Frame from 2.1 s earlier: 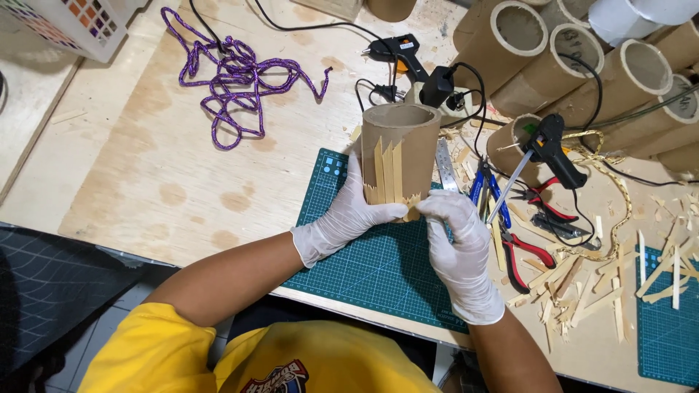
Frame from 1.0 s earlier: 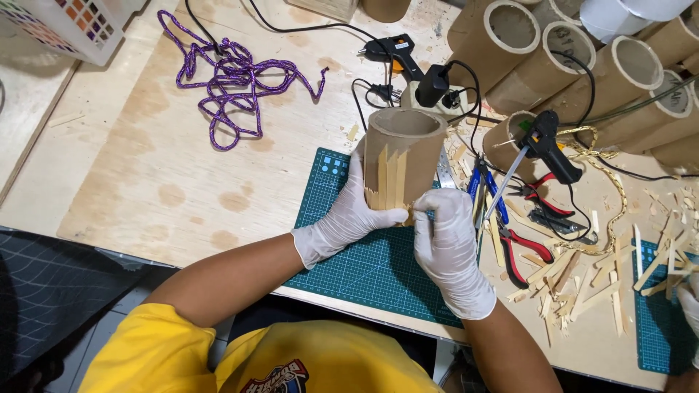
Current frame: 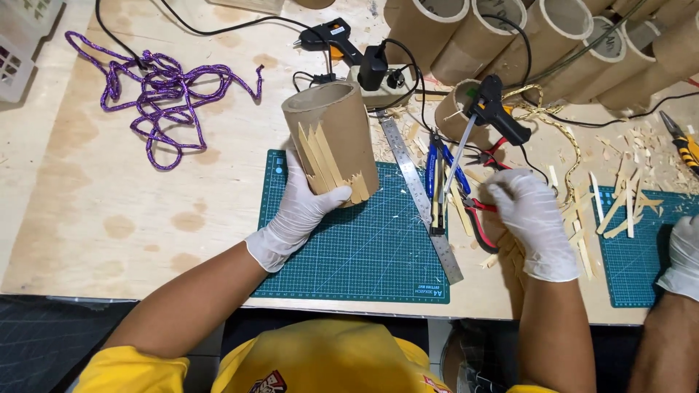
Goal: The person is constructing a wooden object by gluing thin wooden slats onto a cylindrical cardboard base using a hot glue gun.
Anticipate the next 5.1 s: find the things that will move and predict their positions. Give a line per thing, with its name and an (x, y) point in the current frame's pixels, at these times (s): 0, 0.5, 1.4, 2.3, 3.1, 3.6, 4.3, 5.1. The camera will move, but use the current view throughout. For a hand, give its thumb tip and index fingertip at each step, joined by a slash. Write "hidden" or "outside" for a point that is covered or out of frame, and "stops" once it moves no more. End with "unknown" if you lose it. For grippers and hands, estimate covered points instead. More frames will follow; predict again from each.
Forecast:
cardboard tube with wooden slats: (331, 142) (329, 142) (333, 148) (342, 151) (342, 152) (328, 139) (341, 137) (339, 148)
blue-handled cutters: (443, 164) (435, 156) (511, 209) (390, 199) (386, 189) (427, 174) (391, 206) (385, 209)
black hot glue gun with long glue stick: (493, 106) (493, 106) (493, 106) (493, 106) (493, 106) (493, 106) (493, 106) (505, 121)
left hand: (357, 191)/(305, 125) (355, 191)/(306, 130) (349, 192)/(311, 138) (354, 197)/(316, 136) (355, 196)/(310, 136) (345, 183)/(306, 133) (332, 177)/(318, 132) (342, 194)/(325, 135)
right hand: (491, 190)/(485, 184) (423, 189)/(447, 169) (534, 203)/(511, 209) (395, 217)/(397, 168) (406, 190)/(396, 165) (418, 191)/(431, 155) (385, 220)/(386, 185) (509, 157)/(514, 116)

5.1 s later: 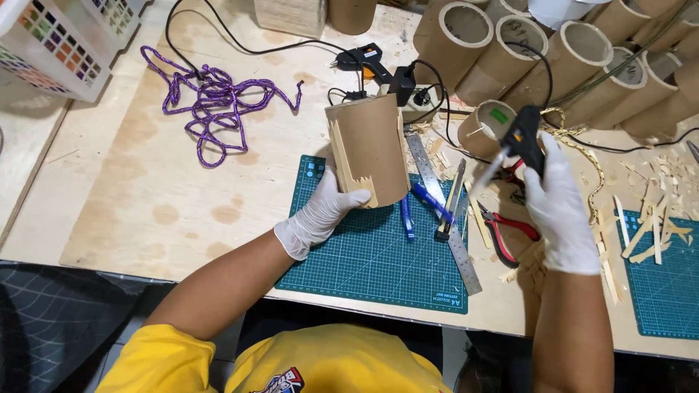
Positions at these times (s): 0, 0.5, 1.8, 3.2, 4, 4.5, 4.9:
cardboard tube with wooden slats: (368, 151) (367, 151) (372, 153) (371, 153) (365, 147) (354, 142) (347, 134)
black hot glue gun with long glue stick: (524, 135) (467, 227) (431, 228) (431, 231) (424, 229) (463, 174) (504, 129)
left hand: (369, 191)/(355, 140) (369, 192)/(350, 143) (371, 198)/(353, 153) (370, 195)/(352, 149) (378, 199)/(337, 135) (379, 203)/(325, 129) (373, 188)/(330, 138)
right hand: (528, 168)/(533, 131) (471, 242)/(467, 227) (430, 252)/(423, 252) (438, 249)/(430, 237) (423, 256)/(425, 231) (480, 213)/(485, 165) (531, 160)/(546, 126)

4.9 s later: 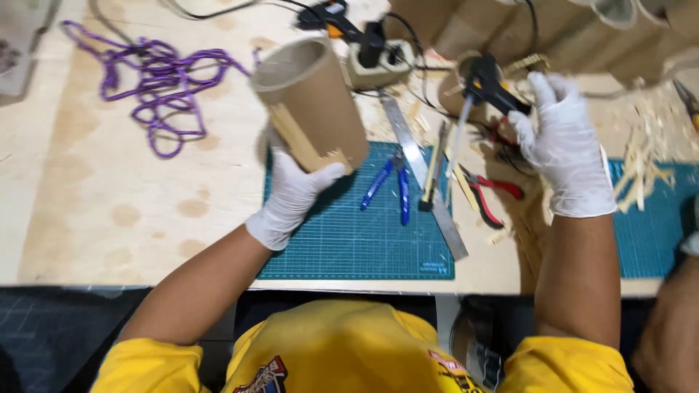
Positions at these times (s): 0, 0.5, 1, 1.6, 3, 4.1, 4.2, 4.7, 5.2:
cardboard tube with wooden slats: (311, 107) (335, 115) (334, 120) (329, 124) (327, 115) stops
short wooden slat: hidden hidden (538, 228) (502, 196) (361, 162) (357, 162) (356, 163) (348, 161) (355, 160)
left hand: (347, 165)/(294, 112) (356, 176)/(319, 113) (353, 180)/(321, 114) (347, 178)/(313, 119) (356, 171)/(310, 116) (353, 168)/(306, 113) (352, 169)/(307, 115) (354, 168)/(311, 119) (356, 168)/(314, 125)
right hand: (517, 115)/(532, 75) (555, 242)/(552, 223) (550, 236)/(545, 224) (497, 207)/(507, 193) (362, 168)/(367, 155) (357, 168)/(363, 157) (360, 162)/(366, 152) (372, 161)/(349, 159) (393, 164)/(358, 161)

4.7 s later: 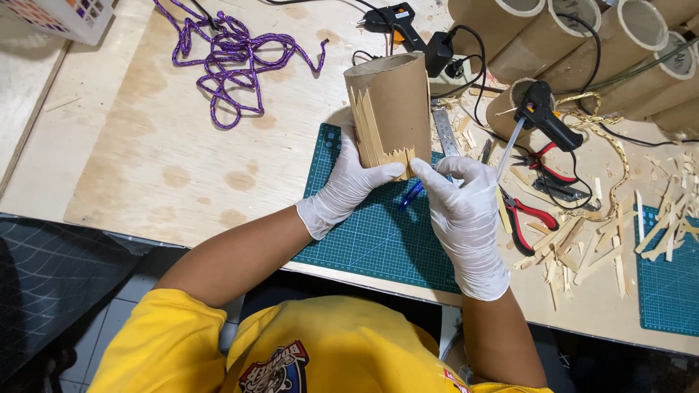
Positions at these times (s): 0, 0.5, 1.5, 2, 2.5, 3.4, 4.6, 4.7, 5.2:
cardboard tube with wooden slats: (389, 116) (391, 118) (398, 120) (394, 123) (388, 123) (393, 125) (410, 134) stops
black hot glue gun with long glue stick: (543, 111) (543, 111) (537, 108) (523, 171) (453, 200) (450, 195) (464, 181) stops
short wooden slat: (410, 162) (411, 163) (407, 166) (401, 169) (396, 167) (398, 171) (410, 184) stops
left hand: (408, 170)/(372, 117) (410, 171)/(374, 123) (396, 168)/(384, 114) (398, 167)/(381, 117) (395, 167)/(368, 114) (396, 171)/(371, 116) (408, 184)/(385, 121) stops
right hand: (431, 165)/(412, 159) (446, 173)/(415, 163) (539, 137)/(553, 100) (545, 172)/(540, 177) (455, 225)/(447, 208) (482, 215)/(449, 200) (469, 208)/(439, 190) stops

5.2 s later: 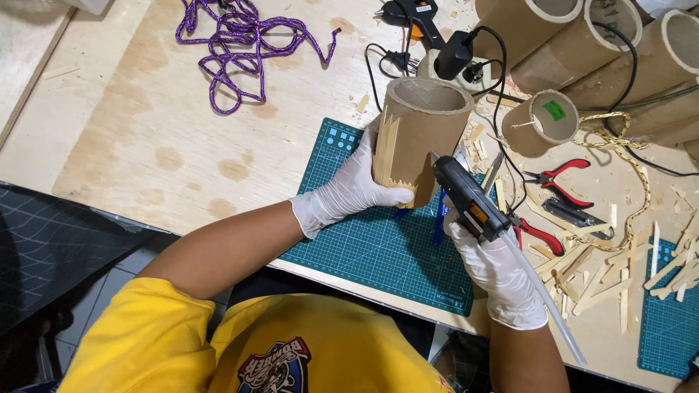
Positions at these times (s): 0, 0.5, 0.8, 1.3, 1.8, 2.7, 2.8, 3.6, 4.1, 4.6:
cardboard tube with wooden slats: (421, 142) (420, 141) (420, 142) (420, 141) (413, 138) (404, 131) (405, 131) (405, 131) (409, 132) (402, 127)
black hot glue gun with long glue stick: (471, 198) (471, 197) (470, 198) (469, 197) (474, 203) (455, 219) (455, 219) (456, 219) (450, 227) (576, 140)
short wooden slat: (414, 195) (414, 196) (414, 196) (414, 196) (411, 192) (405, 181) (405, 181) (406, 181) (410, 186) (407, 177)
left hand: (410, 196)/(395, 119) (411, 196)/(396, 125) (410, 196)/(395, 129) (410, 196)/(394, 124) (408, 192)/(390, 120) (403, 180)/(379, 117) (403, 180)/(380, 119) (404, 181)/(381, 118) (407, 186)/(386, 121) (404, 175)/(387, 116)
right hand: (473, 228)/(451, 203) (467, 234)/(451, 209) (464, 237)/(451, 212) (456, 233)/(446, 210) (454, 238)/(447, 217) (461, 253)/(451, 232) (461, 252)/(450, 232) (455, 254)/(446, 233) (464, 262)/(456, 235) (571, 171)/(579, 142)

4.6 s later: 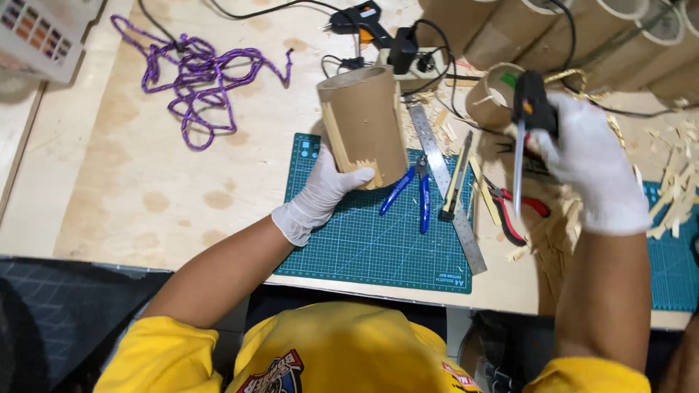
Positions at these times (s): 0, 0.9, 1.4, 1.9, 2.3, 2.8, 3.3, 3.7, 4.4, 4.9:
cardboard tube with wooden slats: (364, 128) (364, 120) (362, 122) (360, 127) (370, 135) (375, 135) stops
black hot glue gun with long glue stick: (531, 105) (532, 90) stops
long pointed wooden slat: hidden hidden hidden (550, 231) (488, 207) (391, 162) (385, 156) (382, 156) (388, 147) (386, 149)
left hand: (372, 171)/(349, 120) (375, 163)/(356, 112) (377, 164)/(350, 113) (370, 167)/(349, 124) (377, 179)/(362, 127) (376, 180)/(359, 131) (377, 180)/(359, 134) (377, 181)/(359, 133) (380, 180)/(357, 130) (383, 181)/(355, 126)
right hand: (534, 135)/(535, 106) (597, 217)/(596, 204) (556, 215)/(576, 199) (565, 208)/(577, 196) (514, 175)/(531, 163) (394, 136)/(396, 117) (391, 126)/(384, 113) (385, 123)/(379, 111) (409, 137)/(397, 123) (393, 169)/(383, 144)

